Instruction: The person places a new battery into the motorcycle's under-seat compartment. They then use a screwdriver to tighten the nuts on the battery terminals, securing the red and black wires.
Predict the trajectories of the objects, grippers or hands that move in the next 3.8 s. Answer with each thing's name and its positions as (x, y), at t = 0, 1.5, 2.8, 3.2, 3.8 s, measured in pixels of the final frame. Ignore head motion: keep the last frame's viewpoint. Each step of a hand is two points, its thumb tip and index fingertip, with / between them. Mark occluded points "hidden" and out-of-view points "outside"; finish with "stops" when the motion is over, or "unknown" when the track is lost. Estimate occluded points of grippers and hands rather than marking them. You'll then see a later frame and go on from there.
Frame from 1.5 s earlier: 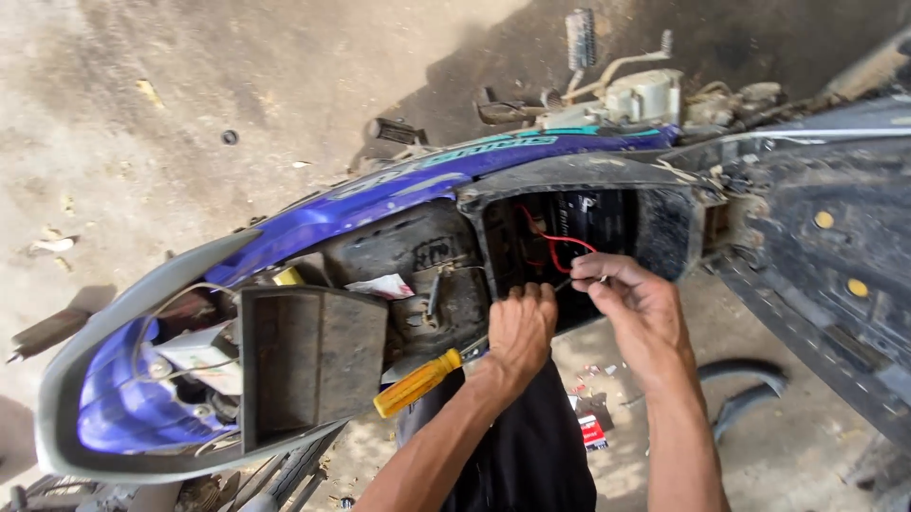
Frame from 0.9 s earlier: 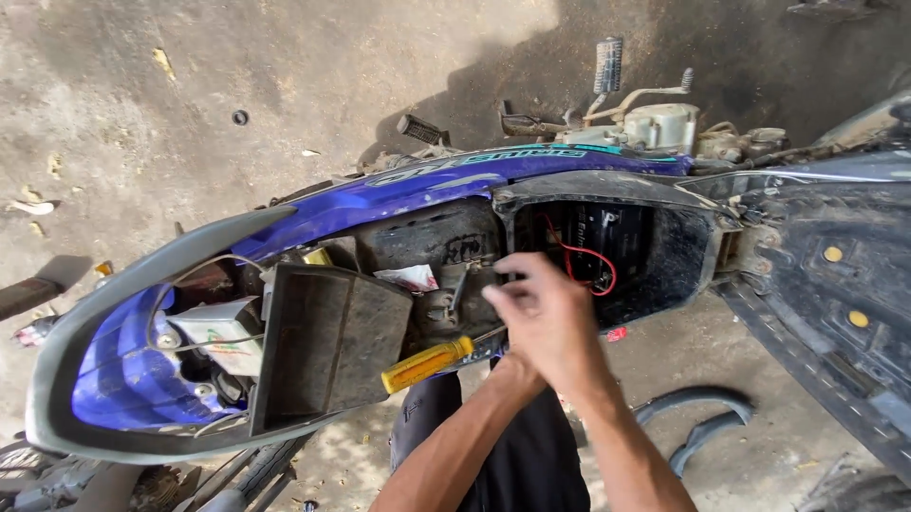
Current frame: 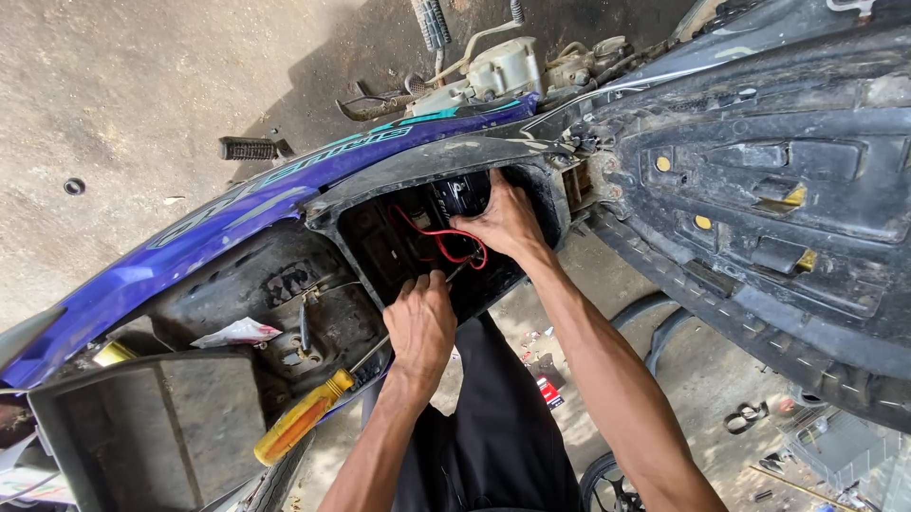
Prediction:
yellow-handled screwdriver: (339, 383) (339, 383) (339, 383) (316, 509) (380, 417)
left hand: (446, 285)/(440, 290) (466, 273)/(453, 290) (373, 435)/(402, 353) (312, 490)/(312, 490) (380, 458)/(369, 409)
right hand: (457, 215)/(483, 183) (464, 221)/(497, 179) (461, 222)/(511, 165) stops

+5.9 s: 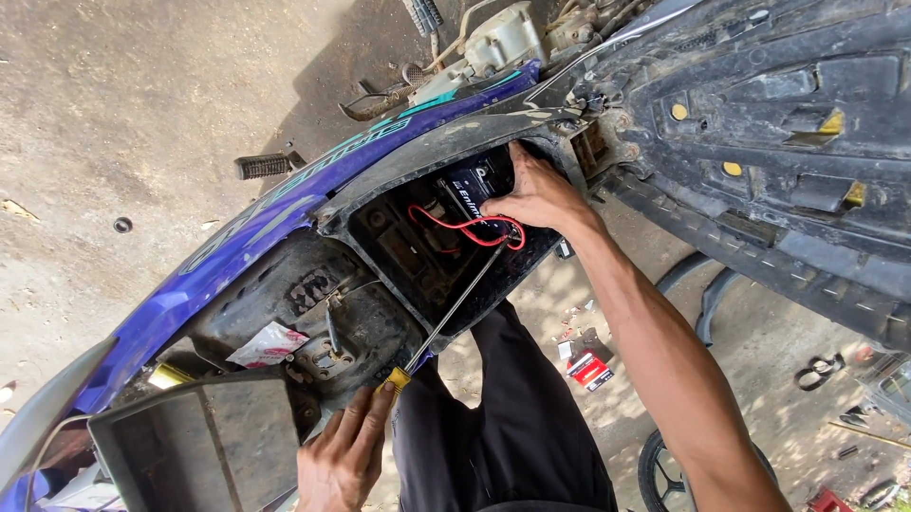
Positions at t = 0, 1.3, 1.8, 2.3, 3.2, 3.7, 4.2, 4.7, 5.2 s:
yellow-handled screwdriver: (399, 378) (379, 393) (376, 389) (377, 388) (373, 382) (378, 385) (373, 387) (359, 387) (368, 387)
left hand: (391, 418)/(385, 386) (398, 428)/(383, 401) (373, 433)/(382, 398) (362, 435)/(363, 402) (373, 435)/(354, 411) (383, 429)/(375, 403) (380, 425)/(377, 405) (363, 432)/(369, 410) (376, 437)/(367, 401)
right hand: (479, 213)/(514, 141) (476, 213)/(524, 138) (475, 213)/(525, 140) (477, 213)/(525, 139) (474, 213)/(525, 139) (473, 213)/(525, 141) (511, 235)/(525, 149) stops

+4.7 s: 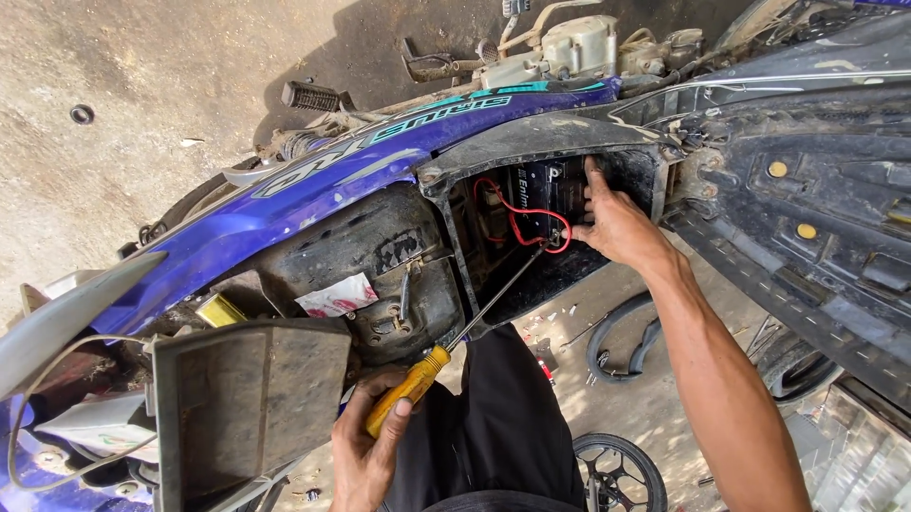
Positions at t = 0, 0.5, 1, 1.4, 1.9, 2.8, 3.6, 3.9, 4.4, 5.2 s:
left hand: (409, 402)/(408, 380) (419, 410)/(403, 371) (406, 396)/(410, 374) (416, 398)/(418, 374) (427, 410)/(418, 374) (428, 398)/(440, 390) (418, 382)/(443, 383) (436, 405)/(426, 361) (434, 374)/(438, 354) (444, 387)/(439, 353)

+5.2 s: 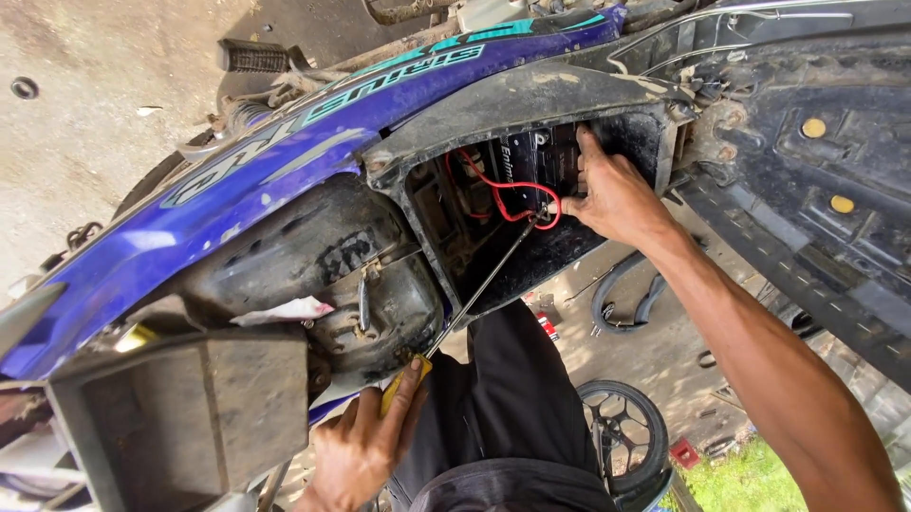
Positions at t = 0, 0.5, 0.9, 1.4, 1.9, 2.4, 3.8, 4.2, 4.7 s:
yellow-handled screwdriver: (421, 366) (335, 511) outside (257, 477) (300, 415) (340, 356) stops
left hand: (422, 393)/(413, 362) outside/(345, 489) outside (309, 480)/(297, 446) unknown
right hand: (555, 211)/(584, 134) (598, 213)/(620, 159) (354, 357)/(358, 333) (316, 345)/(317, 337) (426, 347)/(437, 347) (545, 211)/(537, 200) (529, 182)/(529, 167) (528, 183)/(531, 173) (537, 162)/(541, 164)

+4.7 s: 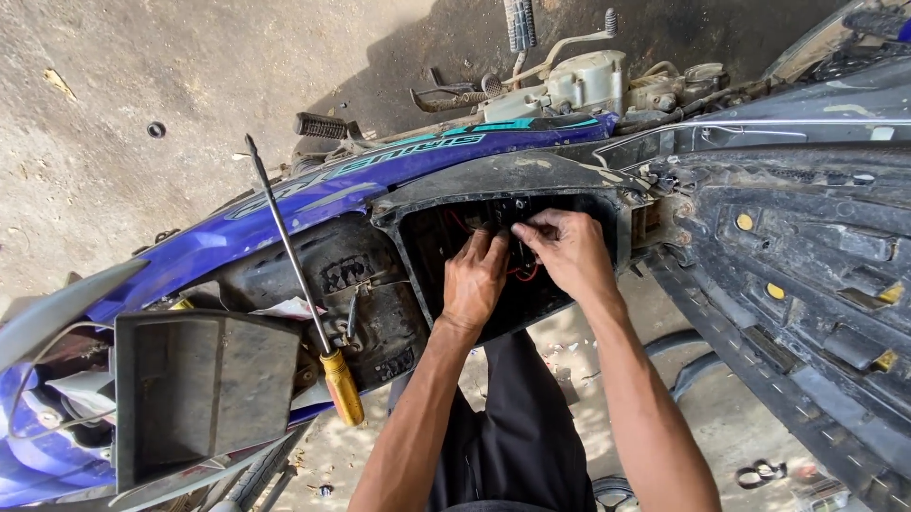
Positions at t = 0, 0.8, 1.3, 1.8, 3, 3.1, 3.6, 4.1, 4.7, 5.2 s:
yellow-handled screwdriver: (333, 363) (333, 363) (333, 363) (333, 363) (333, 363) (333, 363) (334, 366) (323, 404) (388, 368) (386, 356)
left hand: (504, 242)/(505, 239) (501, 239)/(499, 240) (503, 238)/(505, 222) (504, 227)/(509, 216) (499, 223)/(493, 216) (489, 249)/(477, 227) (357, 395)/(321, 377) (337, 443)/(308, 414) (375, 408)/(369, 375) (372, 400)/(368, 364)
right hand: (515, 227)/(521, 230) (507, 232)/(522, 233) (512, 230)/(518, 220) (513, 219)/(521, 217) (519, 209)/(534, 212) (519, 210)/(533, 214) (518, 217)/(526, 215) (522, 215)/(528, 217) stops

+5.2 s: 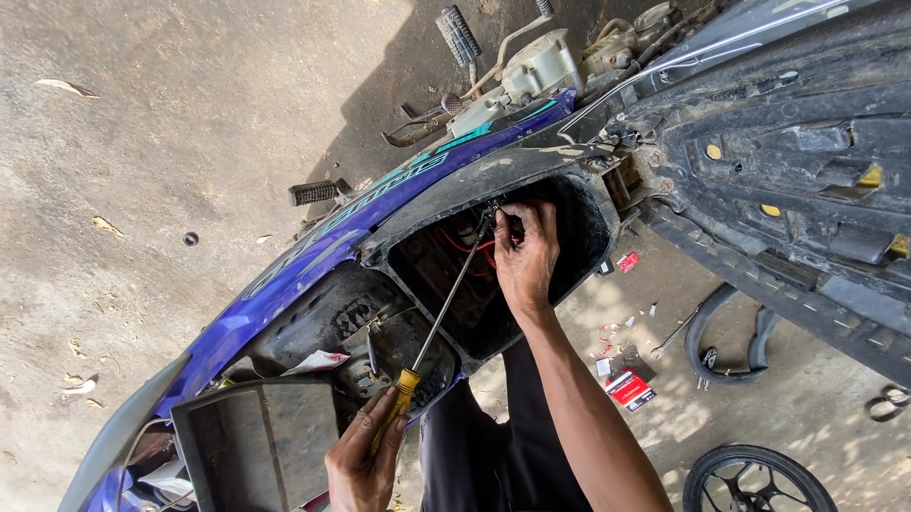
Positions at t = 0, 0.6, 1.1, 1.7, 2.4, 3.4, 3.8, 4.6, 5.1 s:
yellow-handled screwdriver: (408, 380) (387, 369) (365, 353) (361, 351) (364, 353) (366, 347) (374, 351) stops
left hand: (404, 424)/(391, 391) (384, 421)/(374, 383) (358, 386)/(360, 356) (353, 385)/(345, 355) (324, 390)/(319, 358) (345, 385)/(348, 358) (366, 384)/(362, 353) (368, 378)/(362, 343) (364, 377)/(365, 339)
right hand: (500, 213)/(503, 211) (500, 220)/(508, 217) (455, 236)/(449, 235) (457, 235)/(448, 236) (462, 239)/(451, 234) (512, 225)/(530, 197) (490, 216)/(522, 182) (488, 217)/(539, 175) (485, 219)/(533, 176)

